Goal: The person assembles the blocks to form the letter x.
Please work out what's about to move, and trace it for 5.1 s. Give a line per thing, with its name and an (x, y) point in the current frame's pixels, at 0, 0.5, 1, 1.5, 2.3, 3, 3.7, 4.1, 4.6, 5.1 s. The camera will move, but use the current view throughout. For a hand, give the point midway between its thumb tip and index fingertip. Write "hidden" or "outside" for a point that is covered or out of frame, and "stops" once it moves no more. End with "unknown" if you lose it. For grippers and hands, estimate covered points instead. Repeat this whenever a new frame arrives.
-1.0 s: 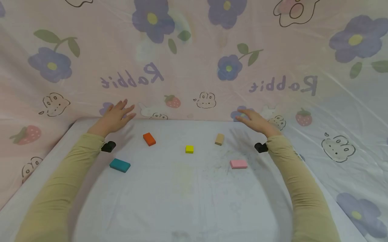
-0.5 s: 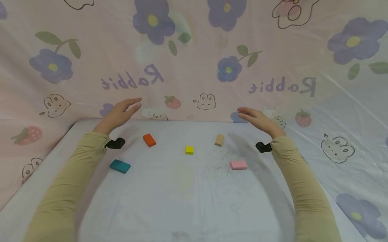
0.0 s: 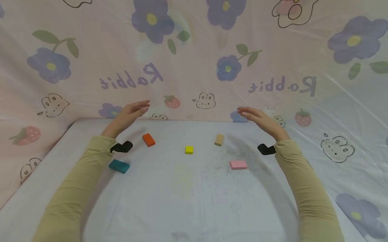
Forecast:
pink rectangular block: (238, 165) (238, 165) (238, 165) (238, 165) (238, 165) (238, 165) (238, 164) (237, 164) (237, 163) (229, 156)
left hand: (149, 105) (162, 111) (173, 122) (180, 132) (187, 144) (191, 149) stops
right hand: (243, 112) (248, 118) (247, 131) (244, 141) (241, 158) (239, 162) (238, 164) (238, 165) (237, 164) (229, 158)

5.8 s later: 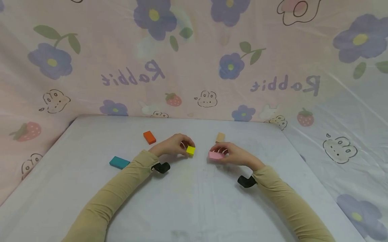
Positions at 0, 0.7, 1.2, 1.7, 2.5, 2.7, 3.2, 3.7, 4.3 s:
pink rectangular block: (217, 156) (205, 159) (203, 159) (203, 160) stops
right hand: (215, 157) (204, 160) (204, 161) (202, 162) (201, 162) (201, 162) (202, 162) stops

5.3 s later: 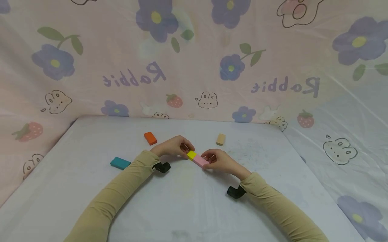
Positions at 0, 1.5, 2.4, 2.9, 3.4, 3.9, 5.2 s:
left hand: (192, 155) (167, 143) (134, 142) (122, 150) (118, 160) (120, 164) (123, 166)

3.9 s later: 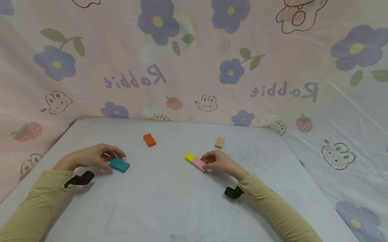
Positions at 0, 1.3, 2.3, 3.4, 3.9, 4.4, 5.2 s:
teal rectangular block: (119, 165) (120, 165) (135, 156) (157, 158) (169, 159) (174, 163) (179, 165)
left hand: (119, 165) (121, 168) (137, 158) (159, 160) (171, 161) (176, 165) (181, 167)

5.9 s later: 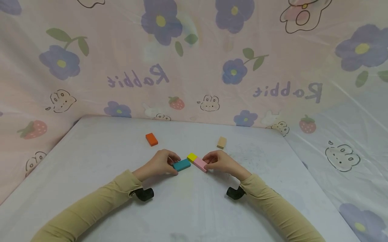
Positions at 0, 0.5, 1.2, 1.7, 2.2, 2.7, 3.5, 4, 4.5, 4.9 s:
left hand: (181, 169) (181, 169) (183, 170) (184, 170) (184, 170) (183, 157) (188, 155) stops

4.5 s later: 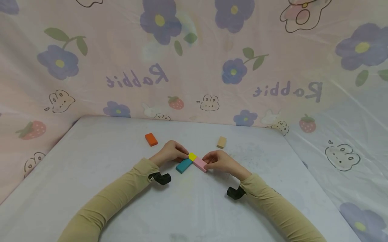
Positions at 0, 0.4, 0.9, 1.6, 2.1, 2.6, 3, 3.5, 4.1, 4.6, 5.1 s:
natural wood block: (222, 143) (222, 143) (222, 143) (222, 143) (222, 143) (222, 143) (222, 143) (221, 144) (220, 143) (218, 142) (210, 143)
right hand: (205, 165) (205, 164) (212, 149) (221, 134) (223, 136) (223, 139) (223, 140) (223, 142) (221, 144) (218, 144) (210, 145)

